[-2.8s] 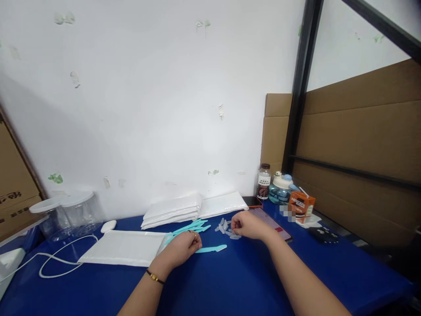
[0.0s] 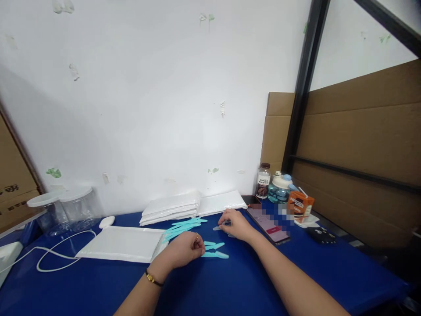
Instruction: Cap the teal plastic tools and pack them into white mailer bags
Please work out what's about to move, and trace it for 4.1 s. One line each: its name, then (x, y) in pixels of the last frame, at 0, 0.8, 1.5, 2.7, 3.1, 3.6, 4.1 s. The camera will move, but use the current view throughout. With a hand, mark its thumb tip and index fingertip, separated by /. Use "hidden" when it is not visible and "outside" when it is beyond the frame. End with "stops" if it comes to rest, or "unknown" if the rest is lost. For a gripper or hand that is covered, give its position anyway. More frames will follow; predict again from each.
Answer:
left hand: (203, 250)/(204, 253) (192, 233)/(191, 236) (201, 242)/(199, 244) (197, 229)/(197, 235) (199, 229)/(199, 235) (200, 249)/(201, 252) (181, 232)/(181, 230)
right hand: (221, 227)/(220, 226) (219, 225)/(220, 229) (220, 238)/(218, 241) (226, 211)/(232, 210) (221, 217)/(226, 216) (229, 229)/(228, 227) (224, 228)/(222, 229)

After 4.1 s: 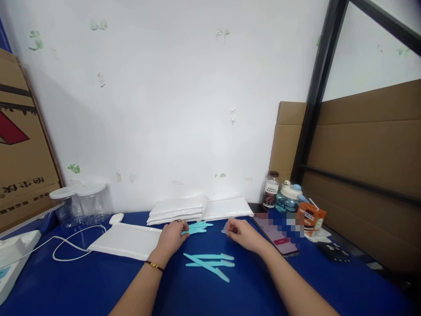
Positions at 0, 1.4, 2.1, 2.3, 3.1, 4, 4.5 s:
left hand: (186, 234)/(187, 232) (185, 235)/(186, 231) (198, 228)/(198, 232) (199, 229)/(199, 233) (191, 233)/(192, 236) (199, 223)/(202, 231) (199, 224)/(200, 232)
right hand: (230, 234)/(228, 235) (242, 233)/(239, 232) (227, 225)/(227, 228) (226, 226)/(225, 230) (237, 236)/(233, 238) (226, 222)/(225, 224) (227, 222)/(225, 222)

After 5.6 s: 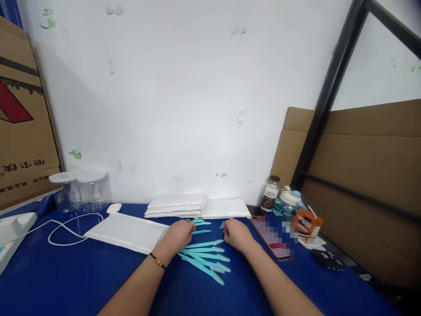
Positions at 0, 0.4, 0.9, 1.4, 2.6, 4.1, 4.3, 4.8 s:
left hand: (189, 232)/(193, 235) (198, 231)/(201, 231) (199, 232)/(202, 231) (202, 235)/(204, 234) (188, 228)/(190, 230) (184, 227)/(186, 227) (190, 225)/(190, 225) (197, 231)/(197, 231)
right hand: (229, 232)/(227, 232) (230, 215)/(233, 214) (229, 215)/(231, 217) (223, 222)/(225, 222) (225, 226)/(226, 229) (228, 225)/(228, 227) (225, 222)/(223, 224) (221, 229)/(218, 232)

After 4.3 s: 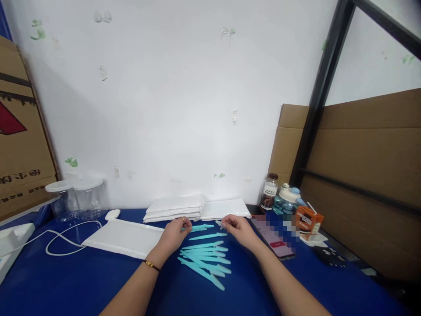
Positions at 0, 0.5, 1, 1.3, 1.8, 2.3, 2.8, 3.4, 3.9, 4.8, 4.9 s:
bunch of teal plastic tools: (206, 257) (206, 257) (206, 257) (206, 257) (206, 257) (206, 257) (211, 251) (211, 292) (230, 296) outside (273, 298)
left hand: (189, 229)/(190, 228) (197, 234)/(197, 234) (188, 234)/(189, 233) (188, 231)/(189, 232) (194, 233)/(194, 234) (203, 240)/(202, 230) (209, 258)/(207, 243) (208, 288)/(213, 274) (235, 267)/(230, 271) outside/(229, 298) (172, 301)/(182, 234)
right hand: (224, 224)/(223, 226) (220, 231)/(219, 234) (228, 230)/(224, 231) (228, 231)/(228, 230) (220, 228)/(219, 226) (218, 234)/(216, 231) (209, 269)/(207, 237) (226, 293)/(217, 277) (211, 250)/(212, 259) (240, 274)/(235, 286) (250, 252)/(245, 253)

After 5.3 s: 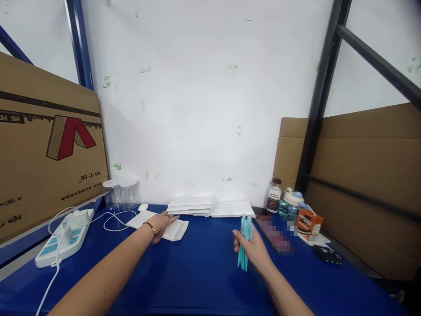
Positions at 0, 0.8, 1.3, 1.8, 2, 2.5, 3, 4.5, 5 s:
white padded mailer bag: (160, 226) (202, 225) (206, 238) (204, 233) (202, 233) (218, 207) (218, 252) (234, 205) (233, 204)
bunch of teal plastic tools: (245, 243) (259, 196) (226, 215) hidden hidden hidden hidden hidden hidden
left hand: (155, 245)/(180, 217) (204, 240)/(215, 219) (212, 248)/(225, 228) (209, 246)/(222, 227) (205, 244)/(219, 225) (209, 193)/(208, 194) (206, 276)/(202, 287) unknown
right hand: (235, 231)/(239, 233) (259, 179)/(253, 190) (216, 216)/(211, 218) (216, 215)/(210, 204) (220, 222)/(215, 213) (231, 195)/(227, 195) (231, 270)/(234, 277) (253, 202)/(252, 202) (212, 202)/(212, 197)

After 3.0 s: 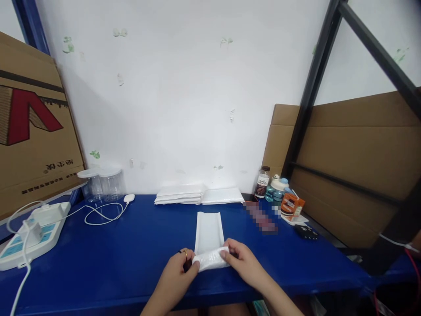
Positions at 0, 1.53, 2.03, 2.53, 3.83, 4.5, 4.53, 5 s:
white padded mailer bag: (210, 240) (226, 193) stops
white padded mailer bag: (180, 190) (180, 190) (180, 190) (182, 187) (179, 195) (157, 208) (156, 209) (147, 222)
right hand: (222, 255)/(225, 260) (243, 189)/(242, 189) (203, 191)/(203, 186) (198, 181)/(195, 179) (216, 209)/(215, 215) (226, 206)/(227, 213) (226, 207)/(227, 213) (229, 206)/(226, 210)

